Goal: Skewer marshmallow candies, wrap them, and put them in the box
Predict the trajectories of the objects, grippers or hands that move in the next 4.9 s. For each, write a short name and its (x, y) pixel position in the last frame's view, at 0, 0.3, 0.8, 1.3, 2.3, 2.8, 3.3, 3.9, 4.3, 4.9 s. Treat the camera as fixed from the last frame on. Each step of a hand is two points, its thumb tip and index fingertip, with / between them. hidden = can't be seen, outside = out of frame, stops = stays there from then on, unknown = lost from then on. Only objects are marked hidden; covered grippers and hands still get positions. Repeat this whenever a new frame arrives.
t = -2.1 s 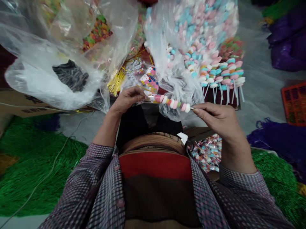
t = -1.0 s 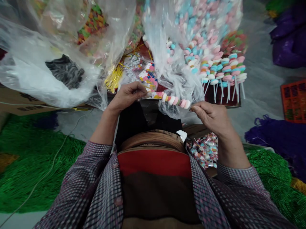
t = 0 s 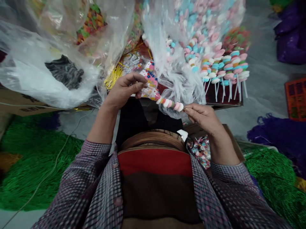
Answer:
pink and white marshmallow skewer: (170, 104) (172, 95) (169, 100) (162, 96) (157, 96) (182, 81) (184, 72) (173, 68) (169, 78) (163, 92)
clear printed candy wrapper: (150, 92) (146, 79) (140, 77) (145, 92) (152, 101) (150, 90) (154, 90) (150, 93) (144, 90) (141, 87)
left hand: (145, 83)/(144, 82) (115, 71)/(145, 75) (127, 71)/(136, 73) (163, 88)/(161, 83) (157, 88)/(158, 92) (143, 79)/(152, 77) (151, 91)/(148, 87) (145, 89)/(142, 94) (137, 82)/(133, 91) (135, 80)/(131, 91)
right hand: (183, 109)/(181, 113) (183, 106)/(179, 113) (181, 111)/(178, 119) (171, 109)/(167, 116) (159, 103)/(157, 113) (161, 98)/(161, 97) (159, 87)/(165, 94) (156, 84)/(160, 89) unknown

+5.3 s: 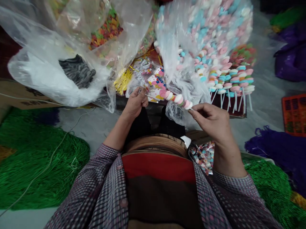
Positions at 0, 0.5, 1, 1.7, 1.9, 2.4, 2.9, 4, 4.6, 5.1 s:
pink and white marshmallow skewer: (177, 99) (175, 98) (171, 99) (159, 95) (161, 96) (157, 99) (156, 94) (162, 88) stops
clear printed candy wrapper: (154, 93) (155, 92) (158, 91) (154, 89) (157, 90) (156, 96) (154, 91) (162, 88) (158, 86) (159, 86)
left hand: (149, 85)/(143, 93) (153, 86)/(145, 94) (149, 86)/(154, 86) (160, 79)/(161, 85) (167, 86)/(166, 92) (153, 79)/(161, 86) (164, 86)/(163, 96) (165, 98)/(167, 94) (168, 95)/(171, 98) (169, 101)/(166, 107)
right hand: (188, 110)/(188, 111) (189, 109)/(187, 110) (185, 111)/(183, 110) (173, 112)/(169, 111) (174, 110)/(170, 111) (169, 114)/(165, 115) (163, 115)/(161, 116) (171, 108)/(167, 98) (171, 110)/(167, 102) (172, 108)/(167, 104)

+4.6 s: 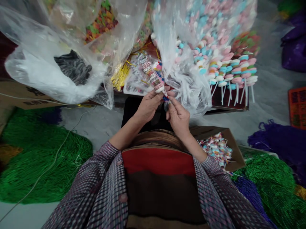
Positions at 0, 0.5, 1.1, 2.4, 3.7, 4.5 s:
pink and white marshmallow skewer: (155, 80) (157, 81) (153, 81) (133, 67) (127, 70) (128, 73)
clear printed candy wrapper: (155, 80) (156, 80) (152, 79) (133, 67) (127, 70) (128, 72)
left hand: (166, 89)/(169, 92) (167, 95)/(164, 102) (167, 89)/(168, 91) (134, 82)/(135, 90) (131, 80)/(132, 88) (132, 81)/(132, 89)
right hand: (169, 104)/(164, 96) (170, 102)/(165, 98) (163, 106)/(159, 106) (147, 75)/(147, 77) (150, 87)/(150, 87) (148, 89)/(149, 87)

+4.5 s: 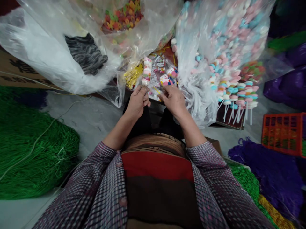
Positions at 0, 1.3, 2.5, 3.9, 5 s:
pink and white marshmallow skewer: (147, 73) (166, 75) (171, 78) (186, 95) (176, 100)
clear printed candy wrapper: (147, 72) (166, 75) (171, 78) (186, 94) (177, 100)
gold twist tie: (157, 91) (159, 94) (166, 96) (166, 100) hidden
right hand: (159, 92)/(160, 91) (159, 94)/(158, 94) (168, 93)/(165, 97) (168, 96)/(171, 100) (177, 103)/(177, 106)

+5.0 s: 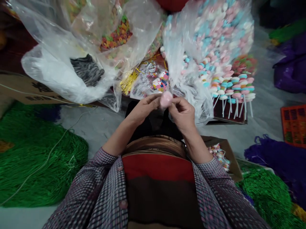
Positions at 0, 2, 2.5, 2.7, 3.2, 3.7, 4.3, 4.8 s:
clear printed candy wrapper: hidden (183, 88) (169, 95) (173, 95) (174, 97) (176, 98) (173, 92) (163, 92)
left hand: (164, 99)/(166, 100) (184, 84)/(178, 91) (169, 92)/(173, 85) (171, 98)/(167, 98) (173, 93)/(164, 100) (173, 91)/(165, 102) (169, 85)/(162, 96) (163, 78)/(155, 95)
right hand: (166, 102)/(167, 105) (181, 108)/(186, 96) (171, 97)/(169, 100) (177, 93)/(177, 102) (181, 93)/(179, 102) (189, 94)/(189, 111) (240, 100)/(239, 102) (241, 104)/(234, 102)

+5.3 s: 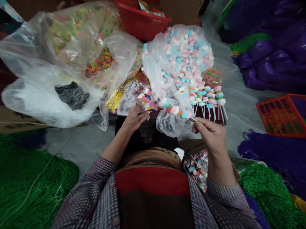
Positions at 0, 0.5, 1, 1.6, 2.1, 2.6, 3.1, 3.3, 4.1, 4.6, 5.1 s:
clear printed candy wrapper: (149, 107) (151, 110) (153, 110) (154, 110) (155, 112) (157, 114) (159, 116) (159, 116) (147, 105) (143, 106) (149, 99)
blue, pink and white marshmallow skewer: (175, 109) (181, 113) (179, 114) (180, 115) (179, 117) (175, 119) (170, 118) (168, 118) (153, 110) (147, 110) (150, 100)
left hand: (141, 101)/(140, 113) (145, 104)/(143, 112) (146, 102)/(146, 112) (147, 101)/(146, 112) (150, 103)/(145, 113) (150, 105)/(145, 114) (153, 106)/(146, 116) (155, 107)/(146, 117) (146, 95)/(150, 95) (148, 96)/(153, 98) (160, 112)/(162, 113)
right hand: (193, 122)/(189, 119) (201, 122)/(199, 119) (195, 125)/(193, 123) (198, 125)/(196, 122) (198, 127)/(197, 122) (197, 127)/(194, 126) (191, 127)/(189, 130) (187, 127)/(186, 127) (168, 127)/(166, 127) (162, 125)/(158, 130) (165, 123)/(160, 126)

